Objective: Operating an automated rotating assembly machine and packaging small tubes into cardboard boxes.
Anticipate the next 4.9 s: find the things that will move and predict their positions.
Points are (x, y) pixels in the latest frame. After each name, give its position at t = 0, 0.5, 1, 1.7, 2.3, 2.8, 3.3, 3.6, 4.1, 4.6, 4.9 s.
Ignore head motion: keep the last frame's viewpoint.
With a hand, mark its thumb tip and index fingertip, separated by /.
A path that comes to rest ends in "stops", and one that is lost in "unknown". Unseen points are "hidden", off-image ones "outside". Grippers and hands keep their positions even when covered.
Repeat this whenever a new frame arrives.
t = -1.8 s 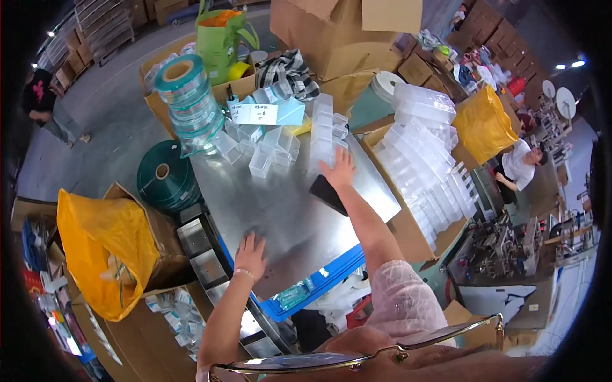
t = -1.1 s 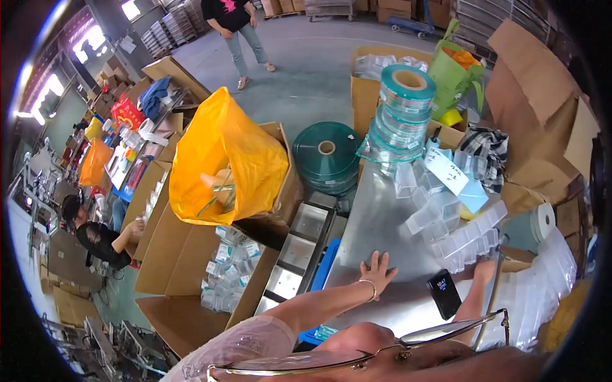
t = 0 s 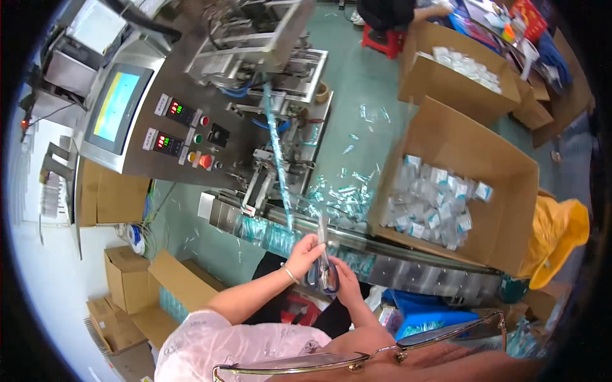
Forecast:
dark-handled scissors: (324, 263) (298, 141) (305, 95) (304, 141) (302, 196) (422, 356) (468, 372) (468, 372) hidden hidden hidden
long crinkled teal film strip: (277, 153) (280, 164) (260, 155) (256, 141) (226, 201) (349, 273) (506, 305) (546, 282) (587, 239) hidden hidden
left hand: (326, 246)/(327, 243) (284, 131)/(279, 130) (263, 131)/(266, 139) (258, 140)/(260, 146) (231, 205)/(218, 207) (349, 273)/(363, 250) (511, 282)/(513, 279) (557, 272)/(559, 268) (487, 281)/(506, 269) (330, 277)/(328, 266) (235, 248)/(234, 241)
right hand: (335, 267)/(332, 255) (316, 155)/(327, 138) (297, 88)/(315, 79) (309, 75)/(310, 71) (323, 219)/(326, 204) (402, 350)/(411, 350) (422, 327)/(440, 314) (513, 303)/(514, 289) unknown

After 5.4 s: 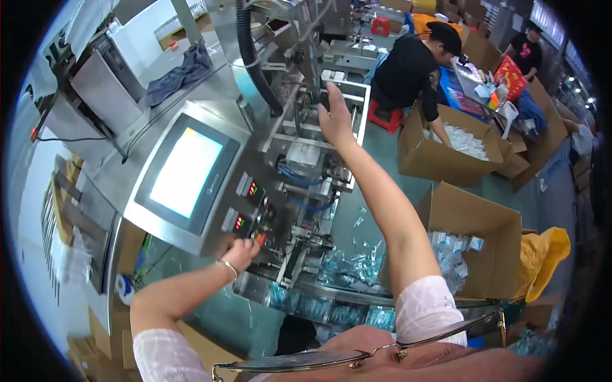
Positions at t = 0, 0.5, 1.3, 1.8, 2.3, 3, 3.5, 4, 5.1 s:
straight teal film strip: hidden hidden hidden hidden hidden (312, 209) (314, 225) (322, 232) (324, 236)
left hand: (246, 259)/(247, 248) (249, 257)/(251, 245) (250, 261)/(251, 251) (244, 258)/(245, 247) (245, 257)/(246, 247) (243, 258)/(245, 246) (249, 255)/(251, 243) (262, 231)/(261, 220) (297, 333)/(295, 327)
right hand: (325, 107)/(333, 83) (314, 94)/(328, 68) (267, 250)/(263, 245) (332, 215)/(328, 210) (314, 202)/(316, 200) (324, 227)/(320, 214) (326, 254)/(324, 250) (324, 261)/(325, 253) (327, 262)/(327, 253)

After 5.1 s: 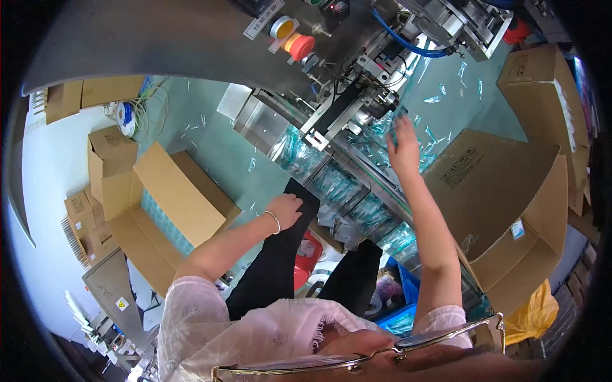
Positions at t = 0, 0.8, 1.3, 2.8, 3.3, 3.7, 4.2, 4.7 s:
straight teal film strip: (405, 95) (422, 153) (428, 188) (420, 191) (422, 186) stops
small bunch of teal sachets: hidden hidden hidden (291, 184) (289, 160) hidden hidden hidden
single teal sachet: hidden hidden hidden hidden hidden (288, 152) (276, 154) (267, 160)
left hand: (300, 214)/(301, 204) (429, 81)/(421, 61) (399, 33)/(395, 26) (299, 179)/(294, 179) (300, 169)/(292, 162) (287, 161)/(284, 152) (277, 166)/(277, 159) (272, 177)/(273, 165)
right hand: (392, 135)/(397, 123) (406, 212)/(409, 216) (405, 217)/(407, 220) (409, 210)/(412, 212) stops

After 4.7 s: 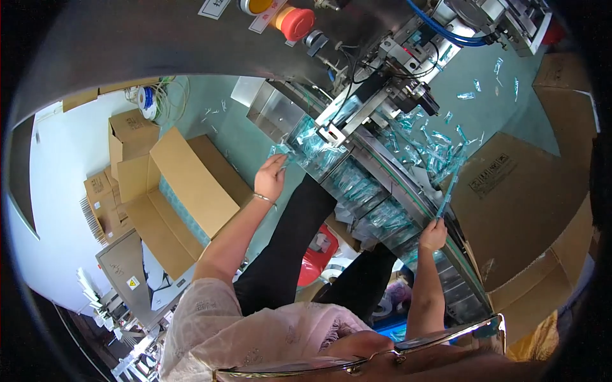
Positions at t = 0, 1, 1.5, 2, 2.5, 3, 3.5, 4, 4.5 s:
straight teal film strip: (449, 191) (460, 327) (563, 309) hidden (529, 356) hidden hidden hidden hidden
left hand: (286, 170)/(288, 158) (445, 336)/(451, 327) (392, 301)/(393, 288) (380, 302)/(380, 291) (354, 298)/(354, 287) (305, 302)/(306, 289) outside outside (200, 242)/(201, 230)
right hand: (436, 218)/(438, 221) (448, 345)/(462, 339) (527, 348)/(527, 353) (530, 338)/(534, 336) (528, 341)/(526, 340) (504, 368)/(508, 363) unknown

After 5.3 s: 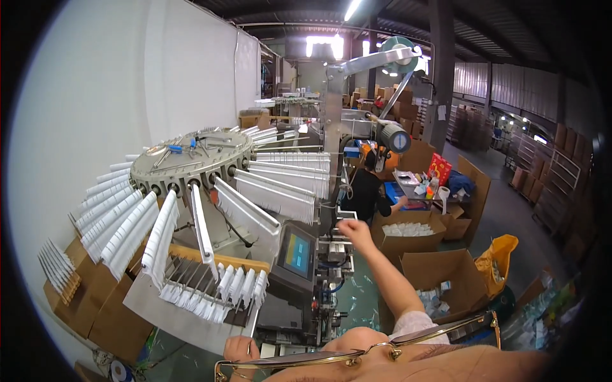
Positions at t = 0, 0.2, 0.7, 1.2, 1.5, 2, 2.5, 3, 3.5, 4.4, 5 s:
small white plastic pick: hidden hidden (329, 171) (326, 171) (326, 171) (327, 173) (328, 171) (333, 180) (270, 331) (278, 324) hidden
left hand: (253, 343)/(251, 343) (253, 345)/(250, 337) (252, 344)/(250, 339) (253, 341)/(249, 339) (253, 340)/(248, 338) (247, 340)/(243, 337) (255, 344)/(251, 340) (253, 342)/(248, 340) (251, 338)/(249, 336) (263, 345)/(263, 342) (158, 279)/(158, 273)
right hand: (341, 226)/(341, 228) (344, 179)/(343, 180) (328, 167)/(326, 166) (326, 165)/(325, 165) (328, 165)/(326, 166) (329, 166)/(327, 166) (330, 165)/(328, 165) (338, 184)/(337, 183) (276, 327)/(276, 323) (283, 323)/(289, 323) (246, 329)/(244, 312)

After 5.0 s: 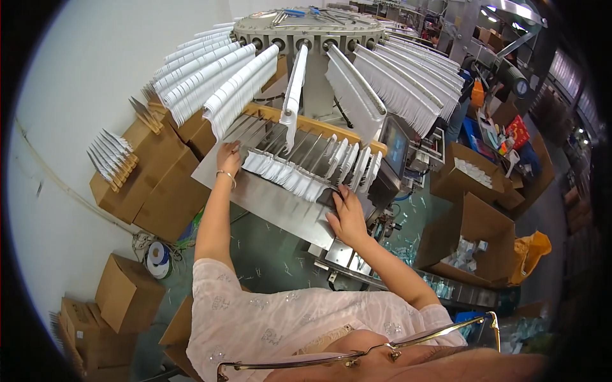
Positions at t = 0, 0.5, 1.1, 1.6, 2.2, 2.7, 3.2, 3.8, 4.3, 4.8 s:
clear plastic box with label: hidden hidden hidden hidden hidden hidden (380, 302) (369, 333) (391, 319) (389, 322)
handful of teal wrapped packets: hidden hidden (444, 287) (444, 287) (444, 287) (444, 287) (435, 287) (427, 278) (432, 294) (391, 326)
left hand: (238, 150)/(239, 144) (250, 153)/(254, 147) (210, 211)/(210, 205) (295, 304)/(294, 301) (331, 322)/(329, 321) (360, 354)/(357, 354) (375, 304)/(379, 302) (372, 331)/(372, 325) (389, 326)/(392, 308) (384, 332)/(390, 315)
right hand: (331, 215)/(336, 195) (321, 207)/(329, 187) (362, 279)/(366, 274) (361, 339)/(365, 340) (405, 340)/(403, 345) (434, 323)/(436, 323) (430, 289)/(437, 288) (426, 278)/(434, 275) (428, 296)/(429, 288) (382, 333)/(393, 318)

